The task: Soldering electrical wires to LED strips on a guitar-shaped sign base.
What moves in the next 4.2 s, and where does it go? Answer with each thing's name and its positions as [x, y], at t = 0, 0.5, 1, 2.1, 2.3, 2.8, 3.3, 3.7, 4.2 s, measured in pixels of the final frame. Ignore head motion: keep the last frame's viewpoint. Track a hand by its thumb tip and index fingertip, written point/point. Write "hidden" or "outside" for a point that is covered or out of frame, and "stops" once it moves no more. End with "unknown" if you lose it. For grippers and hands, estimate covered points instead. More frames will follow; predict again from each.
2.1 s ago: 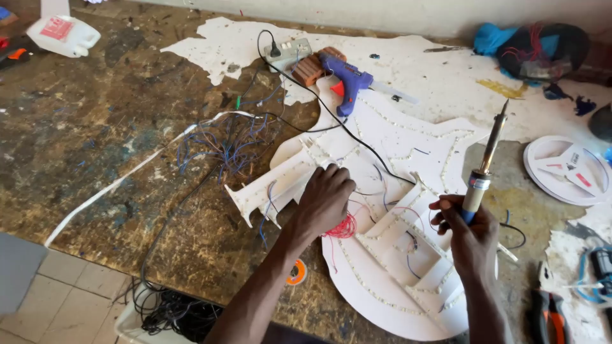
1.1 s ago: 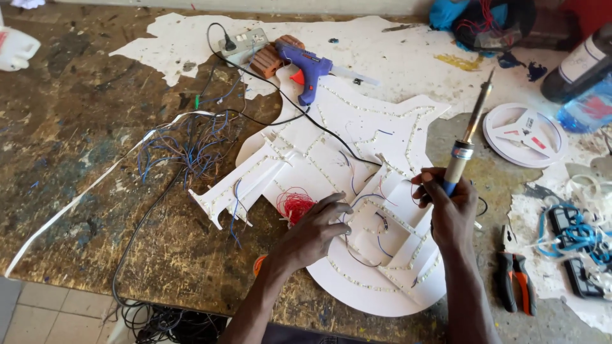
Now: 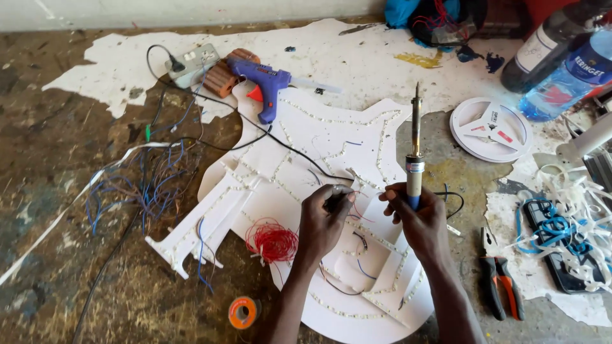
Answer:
soldering iron with blue handle: [415, 162] [391, 173] [390, 171] [373, 179] [368, 181] [360, 184] [491, 160] [409, 166] [399, 170]
small metal connector: [340, 195] [343, 197] [355, 201] [356, 203] [354, 206] [360, 208] [342, 194] [344, 201] hidden
left hand: [353, 196]/[354, 196] [357, 197]/[358, 194] [363, 204]/[368, 202] [362, 208]/[366, 207] [363, 210]/[365, 210] [364, 210]/[369, 211] [348, 200]/[353, 199] [350, 204]/[353, 203] [355, 217]/[359, 218]
right hand: [388, 193]/[387, 191] [370, 203]/[371, 201] [371, 203]/[371, 200] [375, 205]/[373, 205] [375, 208]/[375, 207] [376, 213]/[376, 207] [465, 188]/[460, 189] [393, 195]/[396, 194] [386, 199]/[385, 199]

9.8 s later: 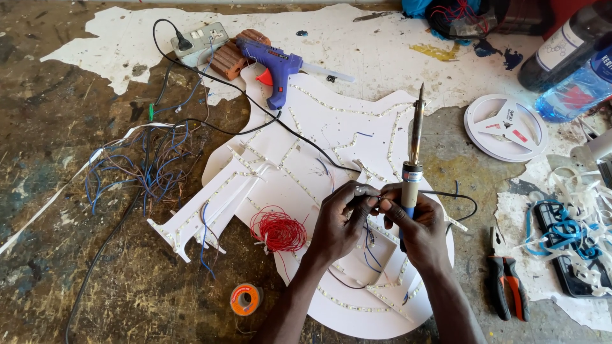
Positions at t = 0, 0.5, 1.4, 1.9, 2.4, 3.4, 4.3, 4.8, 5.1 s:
soldering iron with blue handle: [412, 169] [410, 170] [408, 179] [396, 184] [414, 167] [377, 192] [402, 176] [399, 178] [402, 174]
short blue wire: [367, 244] [367, 245] [361, 253] [362, 257] [364, 256] [364, 251] [364, 254] hidden hidden
left hand: [371, 197]/[378, 194] [372, 196]/[379, 194] [362, 195]/[370, 196] [369, 199]/[374, 199] [372, 200]/[377, 199] [364, 203]/[368, 202] [362, 193]/[369, 194] [365, 197]/[375, 198] [366, 201]/[378, 201]

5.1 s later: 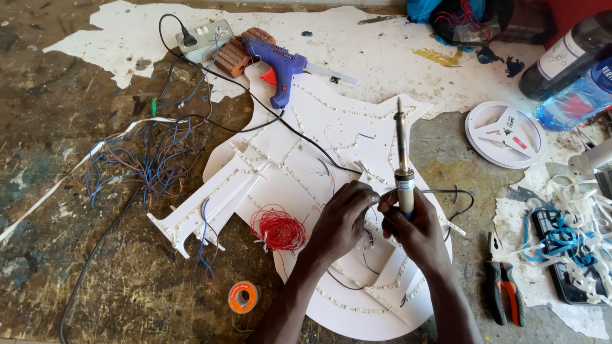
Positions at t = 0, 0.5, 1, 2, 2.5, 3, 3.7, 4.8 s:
soldering iron with blue handle: [404, 177] [423, 176] [390, 194] [411, 173] [424, 171] [410, 163] [378, 178] [334, 233]
small metal connector: hidden hidden hidden [372, 199] [369, 198] [356, 188] [243, 263] [233, 312]
short blue wire: hidden hidden hidden hidden hidden hidden [260, 316] outside
left hand: [367, 203]/[380, 203] [368, 200]/[378, 202] [370, 201]/[378, 202] [374, 201]/[379, 203] [371, 197]/[375, 199] [364, 192]/[367, 192] [252, 269]/[257, 264] [242, 319]/[252, 307]
right hand: [387, 208]/[389, 203] [389, 207]/[398, 198] [381, 205]/[390, 202] [383, 204]/[395, 200] [391, 201]/[402, 199] [404, 189]/[433, 163] [373, 226]/[368, 205] [372, 263]/[350, 225]

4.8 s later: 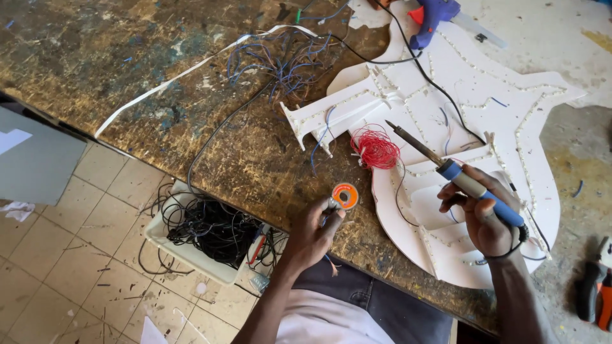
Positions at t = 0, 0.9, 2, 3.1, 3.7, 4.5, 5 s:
soldering iron with blue handle: [449, 169] [498, 158] [540, 202] [515, 202] [513, 199] [513, 202] outside
orange solder spool: [344, 197] [413, 202] [441, 199] stops
small metal connector: [333, 204] [391, 164] [414, 189] [415, 184] [413, 184] [413, 183] [421, 182]
short blue wire: [329, 261] [416, 223] hidden hidden hidden hidden hidden
left hand: [343, 211]/[347, 208] [398, 169]/[401, 173] [423, 194]/[414, 201] [424, 189]/[416, 197] [421, 189]/[414, 194] [423, 188]/[414, 197] [431, 184]/[431, 191]
right hand: [487, 203]/[465, 169] [543, 187]/[515, 157] [595, 202]/[564, 205] [565, 203]/[541, 201] [545, 213]/[557, 197] [535, 205]/[562, 200] outside

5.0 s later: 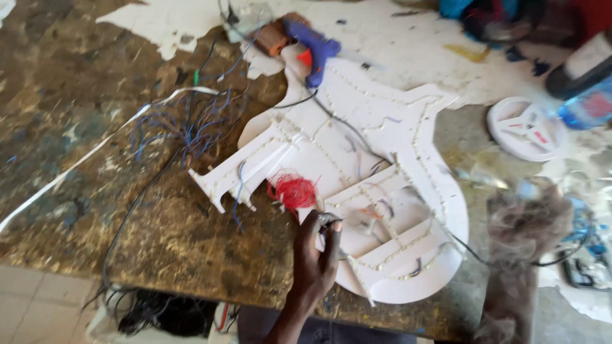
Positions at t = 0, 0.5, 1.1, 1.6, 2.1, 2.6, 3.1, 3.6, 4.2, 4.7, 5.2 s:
soldering iron with blue handle: [524, 189] [447, 195] [428, 188] [431, 195] [445, 196] [466, 209] [463, 211] [465, 212] [468, 214] [472, 217] [475, 213]
orange and black pliers: [507, 262] [507, 262] [511, 251] [504, 235] [511, 240] [498, 258] [489, 258] [490, 260] stops
small metal connector: [327, 220] [429, 220] [441, 221] [459, 229] [472, 237] [481, 252] [478, 253] [480, 254] [481, 254] [484, 257] [484, 252]
left hand: [335, 221]/[339, 225] [437, 230]/[443, 227] [452, 224]/[449, 213] [464, 235]/[461, 222] [479, 247]/[472, 233] [486, 260]/[490, 255] [481, 260]/[486, 257] [482, 261]/[488, 259] [485, 261]/[489, 260] [489, 263]/[493, 263] [491, 261]/[492, 257]
right hand: [529, 191]/[527, 186] [455, 234]/[460, 213] [491, 262]/[517, 241] [482, 242]/[475, 218] [490, 236]/[502, 220] [486, 238]/[493, 234] [473, 238]/[485, 234] [474, 241]/[484, 239] [475, 239]/[485, 240] [479, 236]/[491, 245] [474, 237]/[489, 252]

